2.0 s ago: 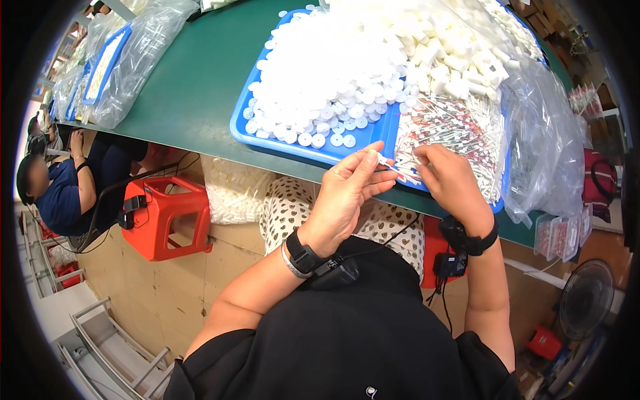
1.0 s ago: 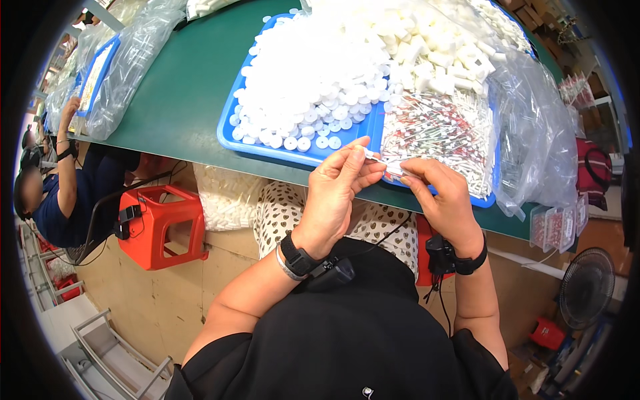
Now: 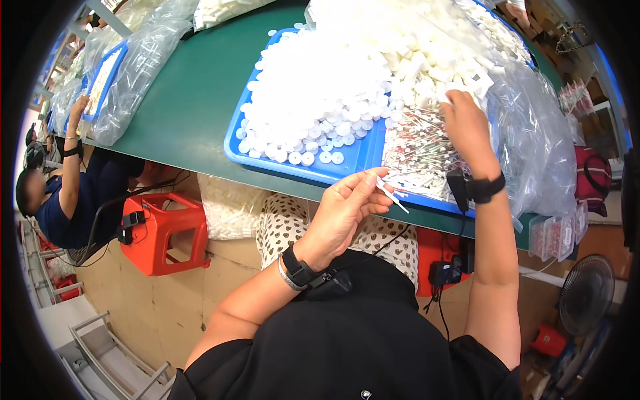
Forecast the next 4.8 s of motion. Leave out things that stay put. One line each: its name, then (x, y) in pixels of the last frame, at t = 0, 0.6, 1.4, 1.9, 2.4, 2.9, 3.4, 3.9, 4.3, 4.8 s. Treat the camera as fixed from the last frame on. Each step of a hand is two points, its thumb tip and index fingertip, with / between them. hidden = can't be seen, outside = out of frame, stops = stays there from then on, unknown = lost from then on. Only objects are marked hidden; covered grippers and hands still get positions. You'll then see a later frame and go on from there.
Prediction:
thin wired pin with white cap: (390, 194) (414, 196) (417, 234) (416, 223) (407, 209) hidden hidden hidden hidden hidden
white plastic cylinder: hidden (406, 189) (402, 217) (396, 213) (386, 202) (389, 213) (395, 212) (383, 209) (379, 211) (377, 208)
left hand: (371, 174)/(385, 170) (390, 181)/(400, 173) (405, 217)/(406, 204) (399, 206)/(408, 210) (389, 191)/(397, 195) (402, 219)/(404, 196) (388, 204)/(404, 182) (373, 188)/(396, 177) (365, 188)/(395, 183) (355, 190)/(388, 181)
right hand: (448, 103)/(451, 99) (407, 204)/(414, 196) (502, 141)/(511, 137) (507, 144)/(514, 138) (416, 226)/(418, 207) (403, 225)/(400, 208) (387, 218)/(391, 198) (372, 216)/(382, 199) (373, 215)/(380, 198) (372, 210)/(369, 202)

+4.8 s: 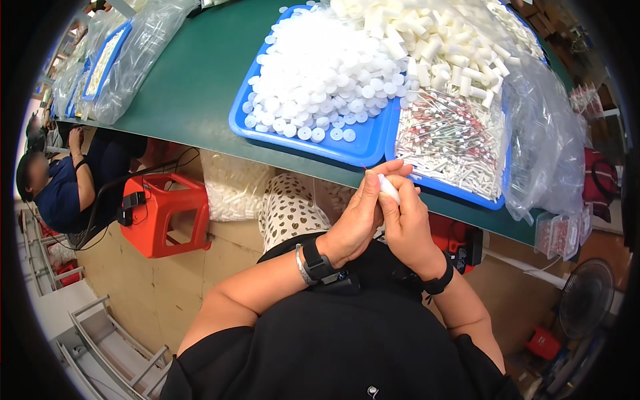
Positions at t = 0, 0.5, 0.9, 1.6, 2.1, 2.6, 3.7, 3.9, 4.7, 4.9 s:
white plastic cylinder: (389, 189) (377, 202) (356, 206) hidden hidden hidden hidden hidden hidden hidden
round translucent white cap: hidden hidden hidden hidden (386, 155) (386, 162) (389, 163) (378, 156) (371, 145) (374, 146)
thin pin with red wire: hidden hidden hidden hidden (409, 170) (410, 175) (396, 171) (393, 176) (389, 156) (390, 157)
left hand: (368, 169)/(401, 162) (367, 173)/(396, 178) (332, 186)/(344, 192) (350, 142)/(353, 129) (377, 143)/(394, 143) (375, 151)/(394, 149) (373, 155)/(395, 158) (363, 150)/(385, 152) (362, 142)/(372, 135) (365, 142)/(376, 137)
right hand: (384, 192)/(381, 183) (378, 197)/(362, 195) (356, 220)/(365, 200) (430, 153)/(432, 145) (422, 179)/(427, 173) (425, 183)/(430, 182) (398, 174)/(400, 172) (404, 155)/(403, 151) (417, 175)/(420, 171) (418, 174)/(419, 169)

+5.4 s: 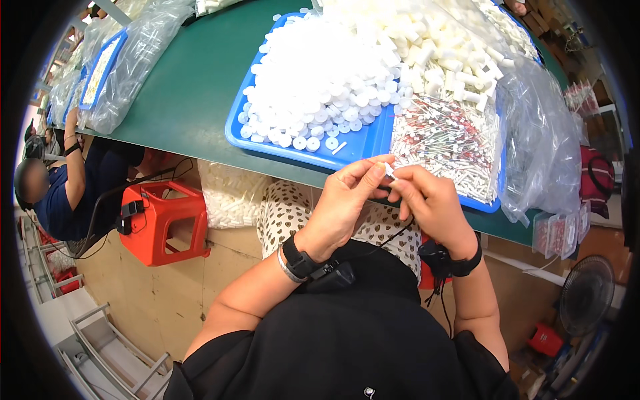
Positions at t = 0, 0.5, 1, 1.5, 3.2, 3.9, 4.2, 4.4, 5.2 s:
round translucent white cap: (387, 169) (368, 160) (359, 157) (375, 163) hidden hidden hidden hidden hidden
thin pin with red wire: (394, 177) (375, 167) (378, 171) (392, 184) (412, 210) hidden hidden hidden hidden
white plastic cylinder: hidden hidden hidden (398, 170) (393, 200) (377, 189) (390, 209) (389, 212) (382, 196)
left hand: (381, 167)/(391, 160) (356, 155)/(374, 155) (348, 152)/(363, 149) (363, 156)/(385, 156) (390, 187)/(399, 195) (383, 185)/(384, 181) (403, 222)/(411, 184) (403, 223)/(414, 186) (366, 173)/(397, 171)
right hand: (398, 181)/(393, 182) (376, 174)/(380, 177) (440, 88)/(441, 80) (406, 178)/(397, 165) (513, 163)/(518, 158) (396, 206)/(401, 191) (395, 216)/(393, 201) (392, 219)/(390, 204) (377, 205)/(384, 188)

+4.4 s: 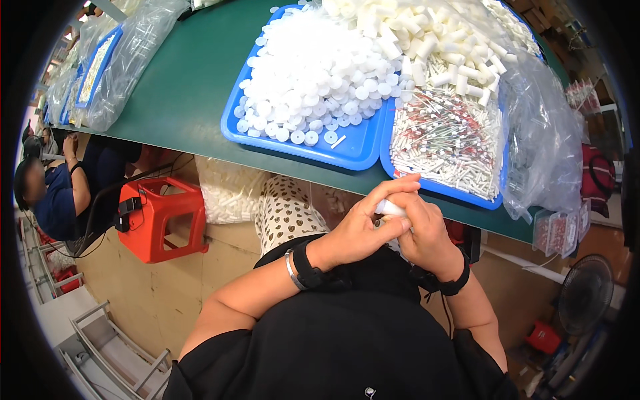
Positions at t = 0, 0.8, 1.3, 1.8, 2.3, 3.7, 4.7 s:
white plastic cylinder: (390, 208) (383, 191) (381, 193) (371, 191) (354, 208) hidden hidden
round translucent white cap: hidden hidden hidden hidden hidden (353, 136) (376, 169)
thin pin with red wire: hidden hidden hidden hidden hidden (429, 124) (404, 180)
left hand: (404, 220)/(415, 182) (366, 169)/(397, 166) (362, 171)/(398, 167) (348, 172)/(383, 164) (343, 192)/(369, 201) (359, 137)/(360, 126) (360, 153)/(386, 162)
right hand: (393, 215)/(391, 200) (377, 201)/(385, 183) (377, 199)/(382, 185) (379, 191)/(363, 193) (350, 218)/(358, 208) (434, 133)/(437, 123) (414, 189)/(417, 187)

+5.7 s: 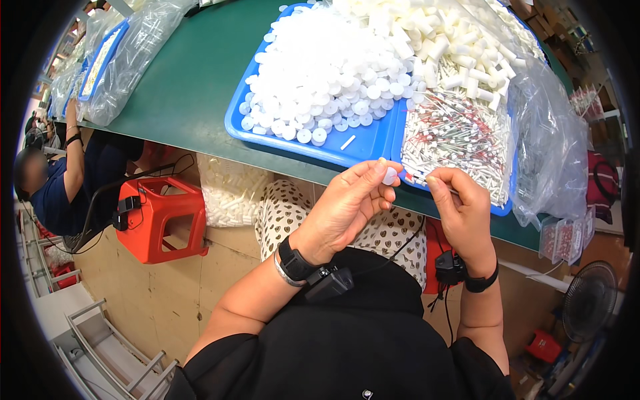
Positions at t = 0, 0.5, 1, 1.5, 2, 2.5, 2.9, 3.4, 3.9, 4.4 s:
small white sleeve: (347, 142) (347, 142) (347, 142) (347, 142) (347, 142) (347, 142) (347, 142) (347, 142) (347, 143) (381, 158)
round translucent white cap: (389, 176) (389, 176) (387, 176) (383, 173) (384, 175) (386, 176) (399, 182) (392, 179) (332, 167) (328, 151)
thin pin with red wire: (418, 176) (419, 184) (411, 189) (405, 198) (404, 195) (409, 191) (407, 188) (397, 184) (350, 186) (353, 161)
left hand: (376, 160)/(398, 168) (380, 166)/(394, 165) (375, 162)/(393, 169) (370, 157)/(387, 172) (375, 162)/(392, 171) (371, 164)/(393, 172) (386, 173)/(405, 183) (379, 171)/(396, 180) (315, 160)/(335, 162) (313, 147)/(333, 138)
right hand: (432, 182)/(433, 181) (428, 193)/(435, 188) (422, 201)/(428, 191) (411, 207)/(418, 206) (415, 203)/(421, 203) (413, 199)/(415, 206) (409, 201)/(415, 201) (398, 191)/(402, 189) (362, 144)/(360, 142) (388, 167)/(386, 160)

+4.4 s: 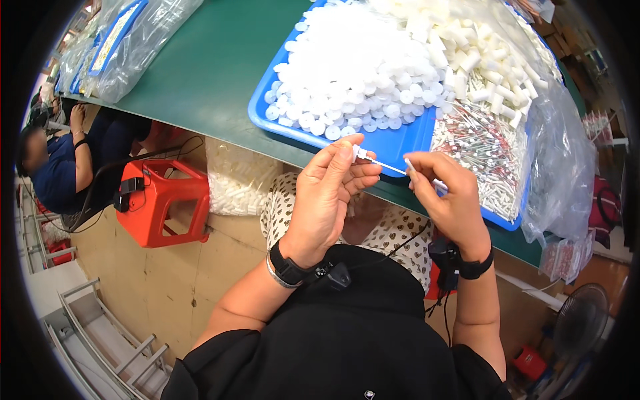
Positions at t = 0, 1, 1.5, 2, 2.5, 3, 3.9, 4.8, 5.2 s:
small white sleeve: (409, 164) (428, 187) hidden hidden hidden hidden hidden hidden hidden
round translucent white cap: (357, 151) (406, 169) (409, 173) (431, 195) (427, 211) hidden hidden hidden hidden
thin pin with red wire: (381, 164) (420, 182) (423, 192) (436, 218) (433, 235) (438, 231) (448, 225) hidden hidden
white plastic cylinder: hidden hidden (505, 101) (442, 200) (425, 226) (431, 230) (426, 210) (413, 221) (415, 220)
left hand: (343, 146)/(361, 138) (399, 163)/(408, 156) (401, 162)/(415, 162) (426, 189)/(439, 189) (422, 200)/(432, 206) (434, 224)/(438, 207) (429, 198)/(434, 205) (430, 226)/(441, 196) (414, 201)/(437, 191)
right hand: (413, 173)/(413, 166) (456, 157)/(445, 157) (498, 106)/(502, 99) (444, 209)/(436, 192) (433, 221)/(431, 218) (453, 225)/(448, 216) (466, 231)/(479, 211) (414, 227)/(418, 213) (411, 224)/(418, 209)

